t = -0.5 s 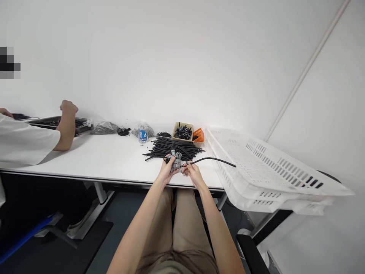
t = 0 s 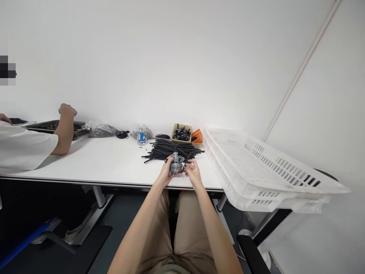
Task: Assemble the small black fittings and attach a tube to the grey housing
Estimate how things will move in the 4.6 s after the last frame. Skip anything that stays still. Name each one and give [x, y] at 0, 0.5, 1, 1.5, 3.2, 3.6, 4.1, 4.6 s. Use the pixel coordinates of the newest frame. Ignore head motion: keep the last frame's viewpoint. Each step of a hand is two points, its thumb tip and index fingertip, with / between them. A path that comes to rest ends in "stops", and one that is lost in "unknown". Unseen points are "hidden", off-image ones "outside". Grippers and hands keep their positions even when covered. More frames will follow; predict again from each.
left hand: [173, 156]/[175, 156] [173, 157]/[177, 156] [173, 157]/[179, 158] [173, 159]/[180, 163] [176, 160]/[169, 153] stops
right hand: [184, 164]/[187, 162] [183, 166]/[187, 158] [182, 168]/[183, 159] [184, 172]/[184, 156] [182, 167]/[182, 168] [183, 169]/[180, 168] [184, 168]/[184, 167] [184, 167]/[185, 166]

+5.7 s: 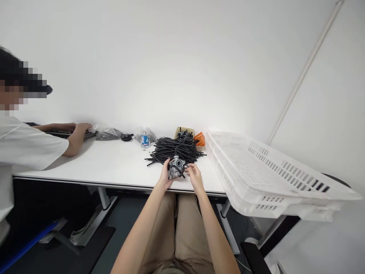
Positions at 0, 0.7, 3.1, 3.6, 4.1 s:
right hand: [188, 166]/[187, 166] [180, 174]/[186, 161] unknown

